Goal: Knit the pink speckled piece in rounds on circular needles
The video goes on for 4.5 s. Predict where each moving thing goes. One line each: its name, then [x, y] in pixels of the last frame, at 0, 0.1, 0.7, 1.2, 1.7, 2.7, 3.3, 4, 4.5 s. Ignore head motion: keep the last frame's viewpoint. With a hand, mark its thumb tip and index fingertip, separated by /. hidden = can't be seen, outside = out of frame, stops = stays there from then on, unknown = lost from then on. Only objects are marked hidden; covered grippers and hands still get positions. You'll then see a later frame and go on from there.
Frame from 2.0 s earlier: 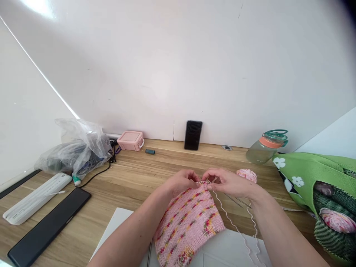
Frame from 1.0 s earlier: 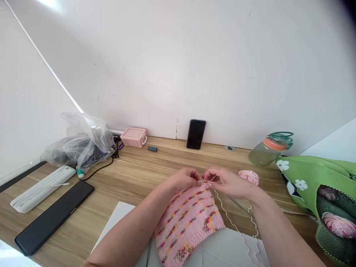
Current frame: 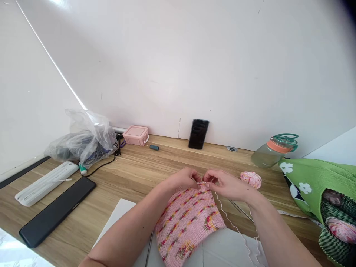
left hand: [200, 190]/[199, 185] [200, 190]/[200, 186] [198, 193]/[199, 189] [193, 193]/[195, 189] [190, 195]/[193, 191] [185, 193]/[189, 192] [183, 199]/[184, 194] [181, 197]/[181, 196] [178, 200]/[176, 197]
right hand: [208, 184]/[206, 185] [207, 184]/[205, 186] [205, 187]/[204, 188] [203, 187]/[202, 189] [202, 187]/[202, 190] [198, 189]/[194, 191] [193, 189]/[195, 192] [190, 190]/[189, 191] [188, 190]/[189, 192]

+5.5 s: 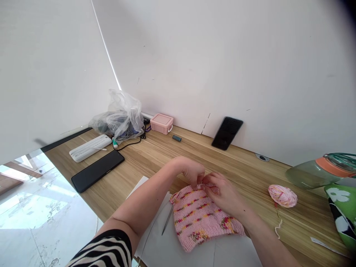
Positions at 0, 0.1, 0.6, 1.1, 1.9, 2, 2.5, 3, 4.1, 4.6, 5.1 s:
left hand: [193, 189]/[193, 189] [193, 190]/[193, 189] [189, 189]/[189, 186] [189, 190]/[189, 188] [197, 189]/[195, 184] [202, 177]/[200, 175] [188, 186]/[180, 181] [174, 197]/[175, 198] [174, 197]/[175, 200] [173, 197]/[174, 200] [172, 198]/[173, 201]
right hand: [204, 185]/[201, 187] [202, 186]/[200, 188] [202, 184]/[202, 188] [199, 185]/[198, 188] [198, 185]/[197, 188] [198, 186]/[197, 190] [197, 186]/[198, 190] [197, 187]/[199, 191] [194, 187]/[192, 187] [192, 188]/[190, 188] [190, 189]/[190, 189]

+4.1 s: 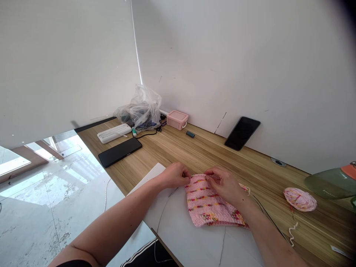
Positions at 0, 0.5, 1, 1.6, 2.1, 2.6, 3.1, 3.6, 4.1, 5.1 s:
left hand: [186, 181]/[188, 184] [186, 181]/[186, 184] [185, 182]/[185, 185] [186, 181]/[186, 185] [186, 182]/[187, 185] [186, 183]/[188, 185] [187, 183]/[187, 186] [188, 182]/[187, 185] [184, 186]/[189, 186] [181, 188]/[190, 186]
right hand: [206, 175]/[204, 176] [205, 176]/[202, 176] [203, 176]/[202, 177] [202, 175]/[203, 178] [200, 176]/[202, 179] [199, 177]/[202, 179] [196, 178]/[197, 177] [194, 179]/[196, 179] stops

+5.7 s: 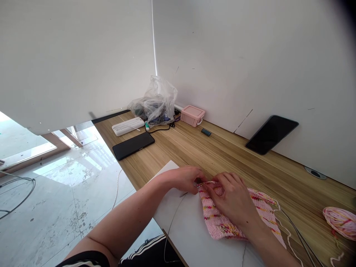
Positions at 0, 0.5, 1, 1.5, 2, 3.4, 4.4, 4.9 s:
pink speckled knitting on circular needles: [233, 214] [232, 213] [243, 215] [239, 218] [234, 215] [221, 216] stops
left hand: [196, 191]/[205, 190] [196, 191]/[204, 190] [208, 193]/[215, 185] [213, 185]/[219, 179] [218, 201]/[214, 198] [209, 183]/[204, 182] outside/[253, 254] unknown
right hand: [206, 184]/[212, 184] [206, 185]/[212, 182] [236, 182]/[232, 181] [231, 189]/[230, 189] [230, 188]/[238, 191] [249, 214]/[257, 215] [252, 219]/[258, 216] [255, 212]/[261, 214]

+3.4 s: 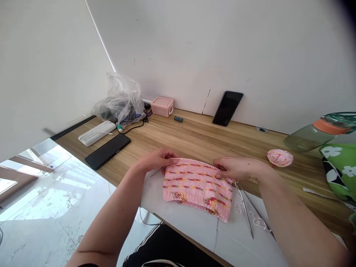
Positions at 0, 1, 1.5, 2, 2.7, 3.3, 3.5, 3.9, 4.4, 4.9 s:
left hand: [181, 162]/[181, 163] [228, 246]/[223, 203] unknown
right hand: [218, 176]/[223, 174] [220, 179]/[224, 175] [221, 173]/[226, 172] [221, 170]/[228, 173] [201, 165]/[207, 167] [196, 190]/[179, 185] [195, 191]/[182, 187] [192, 190]/[176, 181] [201, 190]/[177, 184] [204, 190]/[177, 184]

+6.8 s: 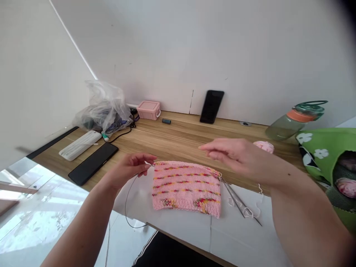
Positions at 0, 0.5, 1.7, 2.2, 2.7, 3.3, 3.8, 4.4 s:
pink speckled knitting on circular needles: [187, 187] [188, 192] [188, 197] [183, 193] [184, 192] [182, 205] [165, 214] [166, 211]
left hand: [151, 167]/[156, 160] [152, 169]/[156, 160] [161, 188]/[165, 172] [159, 171]/[160, 171] [156, 175]/[156, 173] [184, 186]/[174, 193] [172, 196]/[174, 185] [163, 184]/[170, 171]
right hand: [209, 156]/[197, 154] [195, 168]/[189, 159] [188, 178]/[191, 179] [200, 184]/[193, 175] [204, 175]/[205, 180] [194, 174]/[192, 177] [277, 86]/[254, 106] outside

